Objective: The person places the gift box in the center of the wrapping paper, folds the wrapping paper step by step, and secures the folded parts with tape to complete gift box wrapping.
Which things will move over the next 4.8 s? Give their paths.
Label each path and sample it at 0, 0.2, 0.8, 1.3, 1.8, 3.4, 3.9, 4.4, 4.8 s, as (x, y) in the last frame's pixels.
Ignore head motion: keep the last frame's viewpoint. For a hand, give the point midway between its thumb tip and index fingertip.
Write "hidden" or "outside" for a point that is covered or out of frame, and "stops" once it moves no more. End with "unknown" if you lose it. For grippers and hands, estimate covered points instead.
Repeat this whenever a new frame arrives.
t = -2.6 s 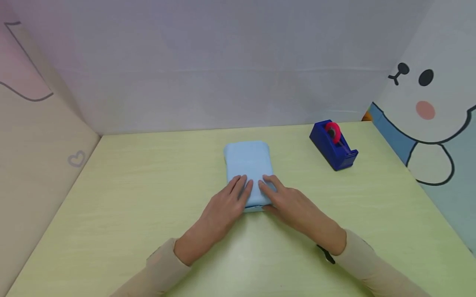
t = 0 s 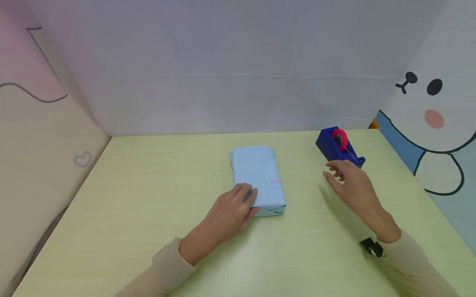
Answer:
strip of translucent pink tape: hidden hidden (353, 157) (355, 157) (355, 157) (358, 163) stops
right hand: (325, 171) (331, 169) (348, 164) (356, 159) (352, 156) (358, 163) stops

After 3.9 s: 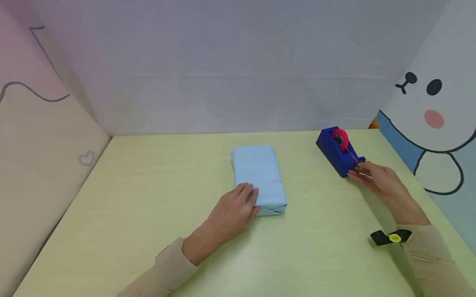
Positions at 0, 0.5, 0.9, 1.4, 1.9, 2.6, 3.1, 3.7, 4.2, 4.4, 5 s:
strip of translucent pink tape: (358, 164) (359, 164) (359, 164) (359, 165) (359, 165) (358, 164) (359, 164) (350, 169) (339, 170) (336, 172) (318, 181)
right hand: (355, 164) (356, 164) (355, 164) (355, 164) (355, 165) (359, 162) (357, 163) (346, 168) (337, 173) (333, 176) (318, 182)

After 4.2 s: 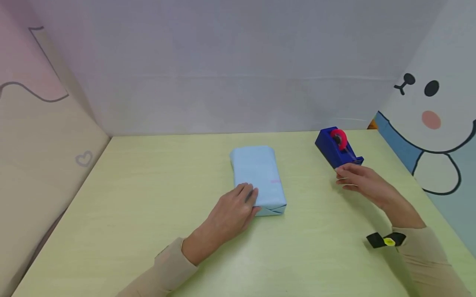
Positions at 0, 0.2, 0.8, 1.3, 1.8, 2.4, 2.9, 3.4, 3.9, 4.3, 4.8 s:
strip of translucent pink tape: (338, 170) (334, 172) (317, 180) (304, 190) (297, 197) (284, 202) (277, 207) (269, 209) (261, 208) (259, 208) (257, 204)
right hand: (335, 173) (332, 175) (316, 182) (304, 192) (296, 200) (284, 205) (278, 212) (273, 219) (267, 220) (265, 219) (264, 211)

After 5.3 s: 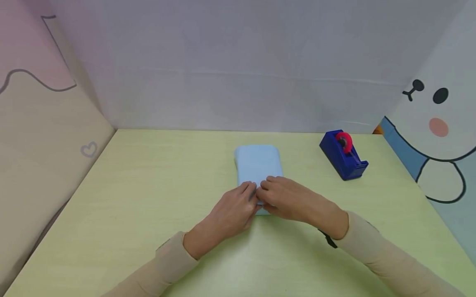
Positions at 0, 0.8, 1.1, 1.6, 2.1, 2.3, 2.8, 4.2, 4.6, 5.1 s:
left hand: (257, 201) (255, 200) (257, 199) (258, 198) (258, 198) (259, 198) (258, 199) (258, 195) (249, 184) (248, 179)
right hand: (264, 202) (266, 202) (264, 202) (264, 199) (262, 195) (262, 195) (264, 196) (274, 187) (278, 182) (276, 180)

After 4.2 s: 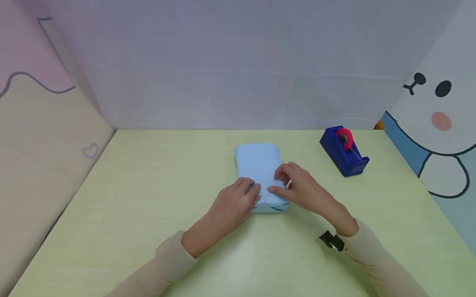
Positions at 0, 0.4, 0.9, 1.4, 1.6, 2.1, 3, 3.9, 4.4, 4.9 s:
left hand: (257, 193) (248, 182) (247, 178) (247, 175) (246, 175) (243, 173) stops
right hand: (273, 185) (278, 181) (276, 178) (275, 178) (276, 177) (276, 175) (278, 172) (281, 173) (284, 177) (291, 180)

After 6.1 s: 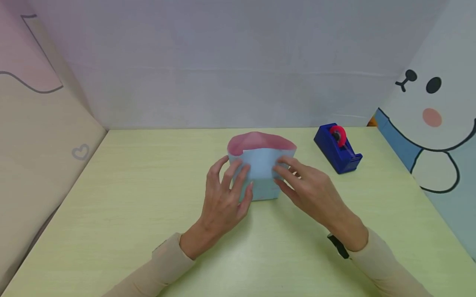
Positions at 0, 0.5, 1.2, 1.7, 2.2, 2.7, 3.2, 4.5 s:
right hand: (274, 179) (273, 180) (269, 179) (266, 177) (267, 175) (268, 176) (273, 171) (276, 165)

